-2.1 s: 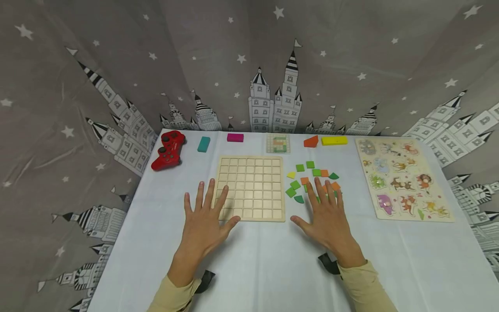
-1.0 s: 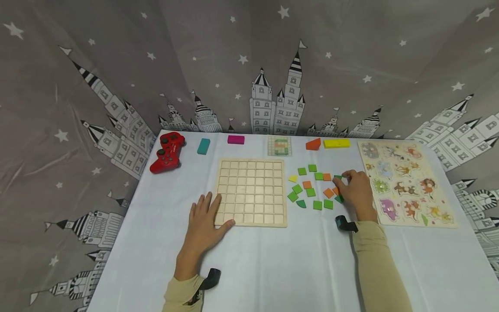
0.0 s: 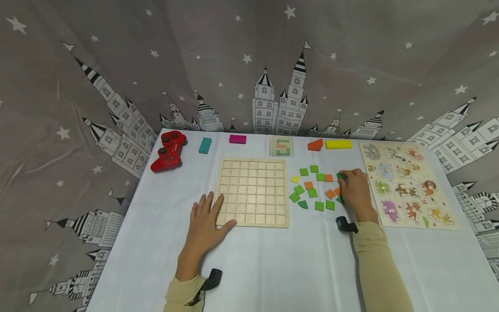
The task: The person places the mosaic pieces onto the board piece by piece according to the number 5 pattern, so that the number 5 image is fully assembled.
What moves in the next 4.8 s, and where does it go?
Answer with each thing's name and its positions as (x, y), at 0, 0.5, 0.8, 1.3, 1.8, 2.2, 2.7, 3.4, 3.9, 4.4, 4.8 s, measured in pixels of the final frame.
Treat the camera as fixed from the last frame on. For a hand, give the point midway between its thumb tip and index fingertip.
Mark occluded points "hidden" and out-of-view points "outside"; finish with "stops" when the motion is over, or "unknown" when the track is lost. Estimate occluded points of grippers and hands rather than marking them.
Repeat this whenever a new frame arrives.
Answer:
dark green quarter-circle tile: (341, 176) (342, 175) (342, 176) (322, 172) (250, 172) (243, 172) stops
right hand: (330, 175) (335, 176) (336, 176) (314, 173) (244, 171) (236, 171) (237, 171) (257, 174) (329, 186) stops

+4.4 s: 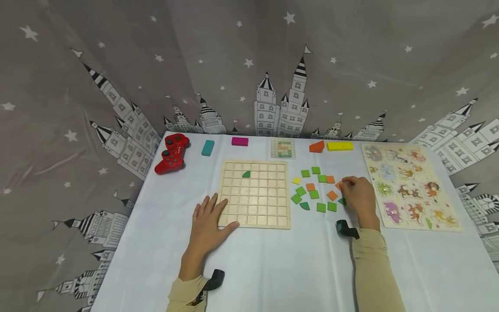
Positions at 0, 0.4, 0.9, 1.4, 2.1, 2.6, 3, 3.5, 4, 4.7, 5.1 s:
orange square tile: (341, 185) (342, 186) (332, 181) (264, 181) (245, 182) stops
right hand: (332, 184) (334, 187) (324, 183) (256, 180) (236, 181) (236, 182) (236, 182) (248, 183) (310, 179) (322, 182) (320, 179)

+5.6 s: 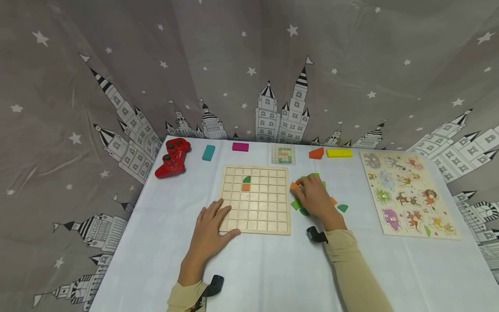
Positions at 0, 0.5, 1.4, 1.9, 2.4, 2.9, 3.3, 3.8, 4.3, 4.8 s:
orange square tile: (294, 187) (247, 196) stops
orange square tile: (333, 201) (333, 201) (333, 201) (333, 201) (332, 201) (331, 196) (330, 196) (329, 193) (285, 190) (254, 196)
right hand: (284, 186) (238, 194) (237, 195) (266, 191) (321, 198) (321, 195) (321, 196) (319, 194) (276, 190) (245, 195)

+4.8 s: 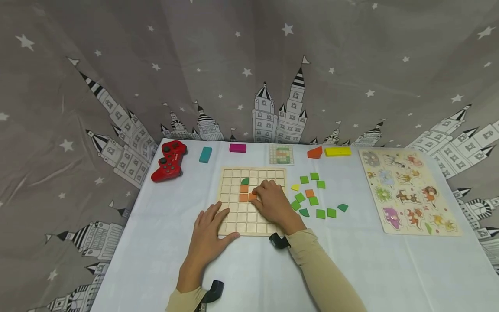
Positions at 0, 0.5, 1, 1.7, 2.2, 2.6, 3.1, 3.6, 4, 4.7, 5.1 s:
orange square tile: (310, 193) (310, 193) (310, 193) (310, 190) (309, 189) (307, 188) (288, 191) (264, 199) stops
right hand: (243, 197) (243, 197) (261, 192) (302, 187) (300, 187) (299, 188) (279, 192) (255, 198) stops

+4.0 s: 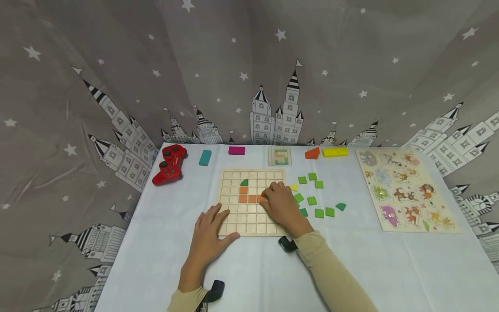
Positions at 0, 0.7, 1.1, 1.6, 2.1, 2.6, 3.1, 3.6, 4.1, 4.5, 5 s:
light green square tile: (330, 212) (330, 212) (330, 212) (330, 212) (330, 212) (330, 212) (310, 199) (261, 183) (254, 183) stops
right hand: (252, 199) (254, 199) (256, 199) (291, 196) (322, 207) (321, 212) (300, 201) (253, 184) (245, 182) stops

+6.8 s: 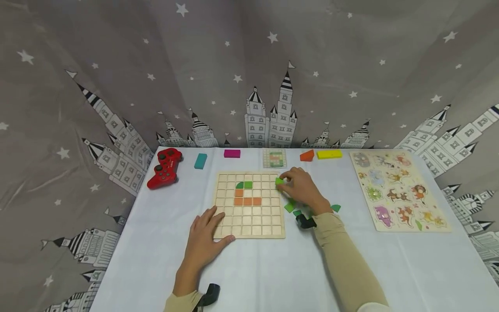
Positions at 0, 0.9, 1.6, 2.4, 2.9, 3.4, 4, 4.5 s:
light green square tile: (279, 182) (257, 184) stops
light green square tile: (307, 178) (307, 178) (307, 178) (307, 178) (307, 179) (288, 177) (266, 185) (266, 184)
right hand: (270, 182) (246, 184) (261, 181) (299, 179) (299, 180) (278, 179) (256, 184) (255, 185)

